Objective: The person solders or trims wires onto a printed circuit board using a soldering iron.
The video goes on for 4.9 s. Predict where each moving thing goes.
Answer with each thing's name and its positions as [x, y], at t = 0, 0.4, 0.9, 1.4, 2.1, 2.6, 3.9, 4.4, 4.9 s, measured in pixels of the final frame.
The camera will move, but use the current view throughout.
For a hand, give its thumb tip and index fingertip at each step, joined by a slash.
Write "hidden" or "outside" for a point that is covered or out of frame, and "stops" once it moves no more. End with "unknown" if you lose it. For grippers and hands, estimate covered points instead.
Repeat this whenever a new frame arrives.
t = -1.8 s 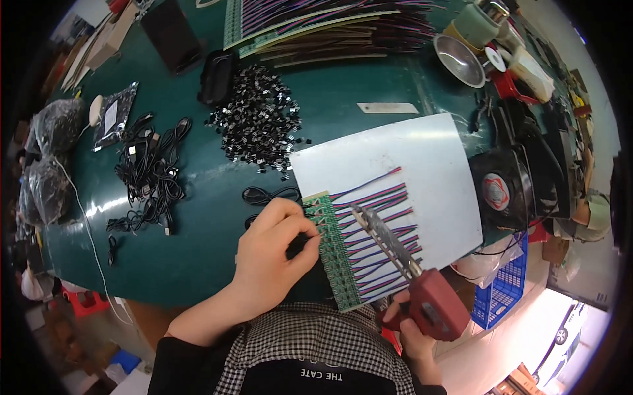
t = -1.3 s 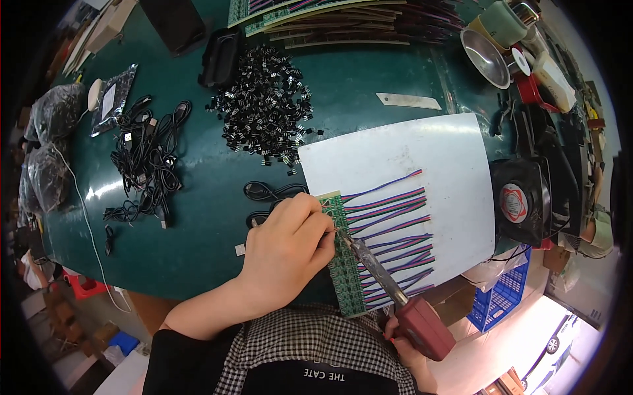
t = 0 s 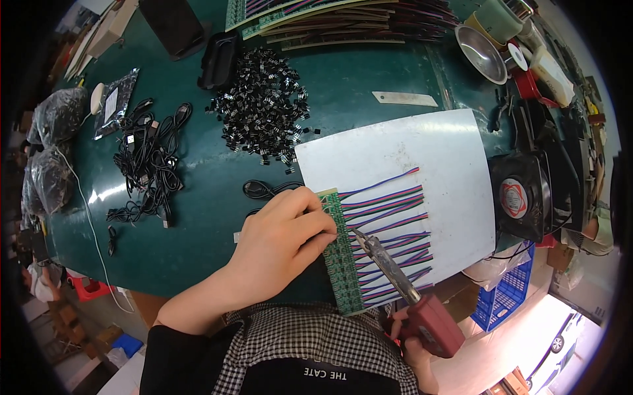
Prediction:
red soldering gun: [420, 310] [414, 310] [408, 312] [441, 306] [443, 294] [449, 294] [436, 285] [434, 284] [450, 297]
bundled black USB cable: hidden hidden hidden hidden hidden [143, 188] [346, 307] [346, 309] [300, 266]
bundled black USB cable: hidden hidden hidden hidden hidden [138, 177] [241, 178] stops
left hand: [322, 239]/[324, 229] [325, 240]/[325, 232] [324, 239]/[324, 231] [329, 242]/[327, 234] [192, 198]/[171, 180] [155, 189]/[147, 166] [369, 317]/[366, 312] [369, 320]/[371, 311] [325, 262]/[325, 256]
right hand: [396, 339]/[400, 311] [390, 342]/[392, 316] [383, 341]/[399, 304] [411, 337]/[414, 308] [418, 332]/[426, 303] [441, 326]/[442, 295] [380, 317]/[401, 289] [377, 315]/[397, 290] [398, 331]/[418, 301]

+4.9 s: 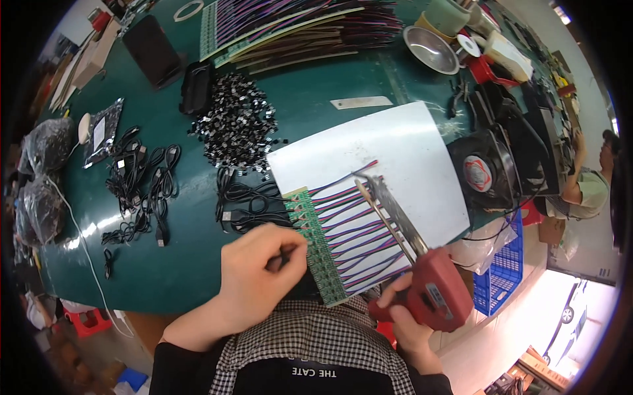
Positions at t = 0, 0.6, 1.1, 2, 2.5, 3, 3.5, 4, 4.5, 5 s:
red soldering gun: [429, 272] [404, 299] [396, 299] [405, 297] [405, 298] [398, 303] [448, 314] [515, 275] hidden hidden
bundled black USB cable: [280, 259] [233, 245] [234, 244] [234, 243] [235, 243] [235, 245] [239, 247] [236, 245] [245, 243] [245, 243]
bundled black USB cable: [168, 161] [168, 161] [168, 161] [168, 161] [168, 161] [168, 161] [168, 161] [168, 161] [167, 167] [168, 182]
left hand: [303, 254]/[301, 246] [299, 240]/[299, 233] [299, 241]/[299, 234] [299, 239]/[300, 232] [303, 246]/[304, 236] [301, 249]/[302, 240] [301, 246]/[302, 240] [296, 251]/[299, 241] [159, 177]/[159, 168] [168, 185]/[169, 179]
right hand: [385, 313]/[399, 281] [378, 329]/[382, 308] [373, 331]/[380, 302] [377, 327]/[381, 309] [387, 331]/[386, 303] [376, 337]/[383, 306] [421, 340]/[421, 312] [509, 266]/[530, 260] [491, 289]/[513, 288] [493, 294]/[514, 296]

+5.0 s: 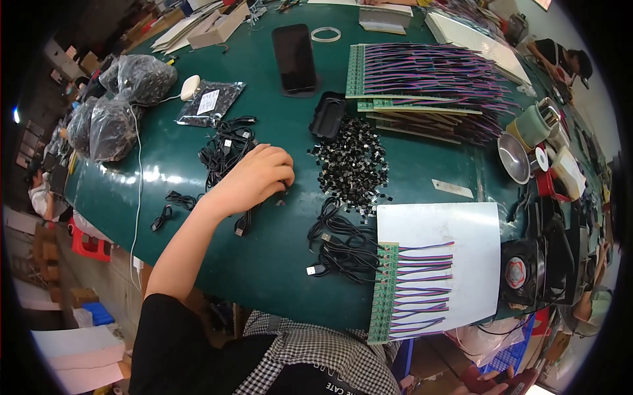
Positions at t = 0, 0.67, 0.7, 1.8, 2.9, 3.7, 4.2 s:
red soldering gun: hidden [446, 319] [445, 320] [445, 351] [414, 367] [430, 361] [433, 361]
bundled black USB cable: [282, 184] [389, 330] [389, 331] [378, 294] [374, 312] [374, 309] [376, 306]
left hand: [279, 186]/[284, 182] [385, 327]/[394, 330] [384, 328]/[393, 330] [378, 291]/[380, 286] [375, 288]/[378, 284] [378, 290]/[384, 284] [372, 293]/[382, 282]
right hand: [493, 375]/[508, 382] [393, 344]/[422, 322] [392, 344]/[421, 322] [417, 374]/[430, 350] [386, 384]/[396, 370] [416, 384]/[415, 359] [416, 387]/[420, 359]

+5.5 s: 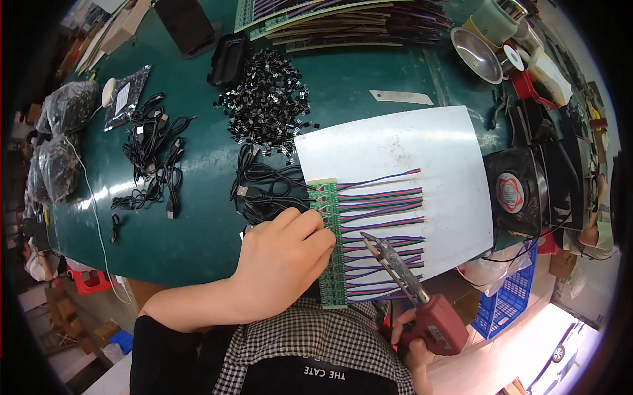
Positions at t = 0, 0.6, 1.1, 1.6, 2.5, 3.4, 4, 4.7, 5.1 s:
red soldering gun: [430, 309] [425, 310] [425, 311] [443, 296] [472, 254] [467, 242] [467, 241] hidden hidden
bundled black USB cable: [313, 286] [306, 282] [304, 286] [299, 286] [323, 277] [320, 268] [317, 250] [313, 254] [323, 276]
left hand: [322, 250]/[326, 245] [319, 253]/[323, 244] [316, 251]/[319, 245] [321, 247]/[319, 240] [325, 240]/[325, 234] [329, 237]/[332, 231] [309, 262]/[307, 239] [321, 248]/[330, 235] [314, 252]/[324, 234]
right hand: [417, 345]/[402, 315] [412, 349]/[403, 311] [413, 346]/[401, 308] [443, 332]/[421, 273] [477, 286]/[462, 240] [476, 275]/[449, 222] [474, 273]/[453, 222] unknown

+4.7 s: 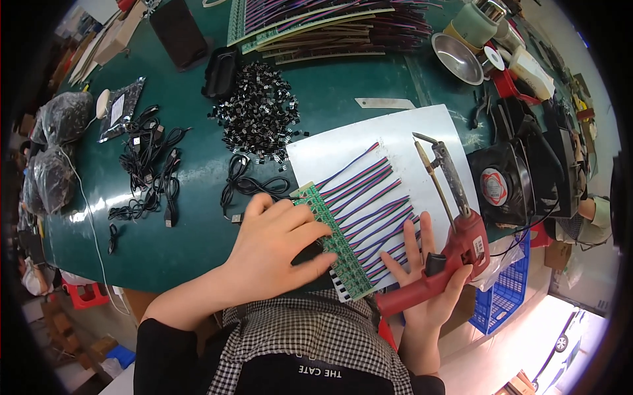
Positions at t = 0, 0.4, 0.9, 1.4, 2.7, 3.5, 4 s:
red soldering gun: hidden hidden hidden [465, 235] [455, 244] [456, 250] [454, 244]
bundled black USB cable: [309, 255] [319, 275] [319, 275] [321, 279] stops
left hand: [315, 248]/[323, 236] [309, 253]/[318, 235] [319, 246]/[324, 241] [321, 244]/[320, 240] [335, 252]/[330, 244] [316, 250]/[321, 243] [323, 248]/[325, 240]

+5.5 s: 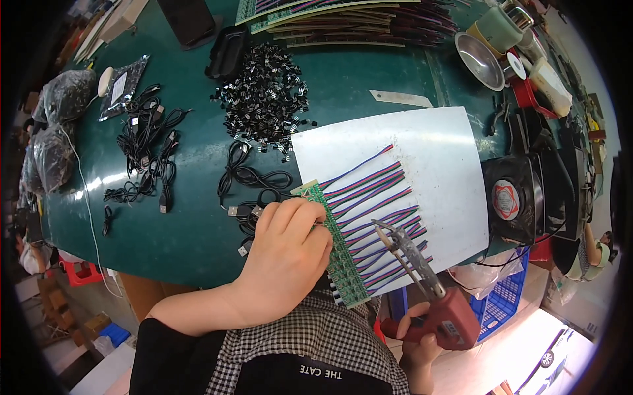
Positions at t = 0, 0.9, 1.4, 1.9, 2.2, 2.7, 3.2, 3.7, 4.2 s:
red soldering gun: [443, 304] [421, 317] [404, 318] [406, 321] [417, 318] [457, 257] [468, 255] [474, 273] [421, 300]
green circuit board panel with colored wires: [335, 246] [331, 248] [331, 248] [331, 248] [331, 248] [328, 250] [346, 235] stops
bundled black USB cable: hidden [253, 220] [253, 220] [253, 220] [253, 220] [277, 206] [306, 191] [294, 192] [294, 192]
bundled black USB cable: [247, 240] [247, 240] [247, 240] [247, 240] [247, 240] [275, 224] [304, 207] [285, 215] [285, 215]
bundled black USB cable: [322, 281] hidden hidden hidden hidden [293, 246] [312, 219] stops
bundled black USB cable: [167, 185] [167, 185] [167, 185] [167, 185] [167, 185] [167, 185] [167, 185] [179, 177] [326, 305]
bundled black USB cable: [263, 179] [263, 179] [263, 179] [263, 179] [263, 179] [282, 172] [302, 166] [300, 161] [300, 161]
bundled black USB cable: [246, 210] [246, 210] [246, 210] [246, 210] [246, 210] [273, 195] [299, 182] [289, 180] [289, 180]
right hand: [429, 342]/[421, 302] [404, 350]/[399, 317] [382, 350]/[395, 312] [380, 351]/[395, 316] [394, 350]/[394, 317] [471, 291]/[445, 242] [476, 289]/[460, 241] [473, 306]/[465, 266] [352, 311]/[393, 286]

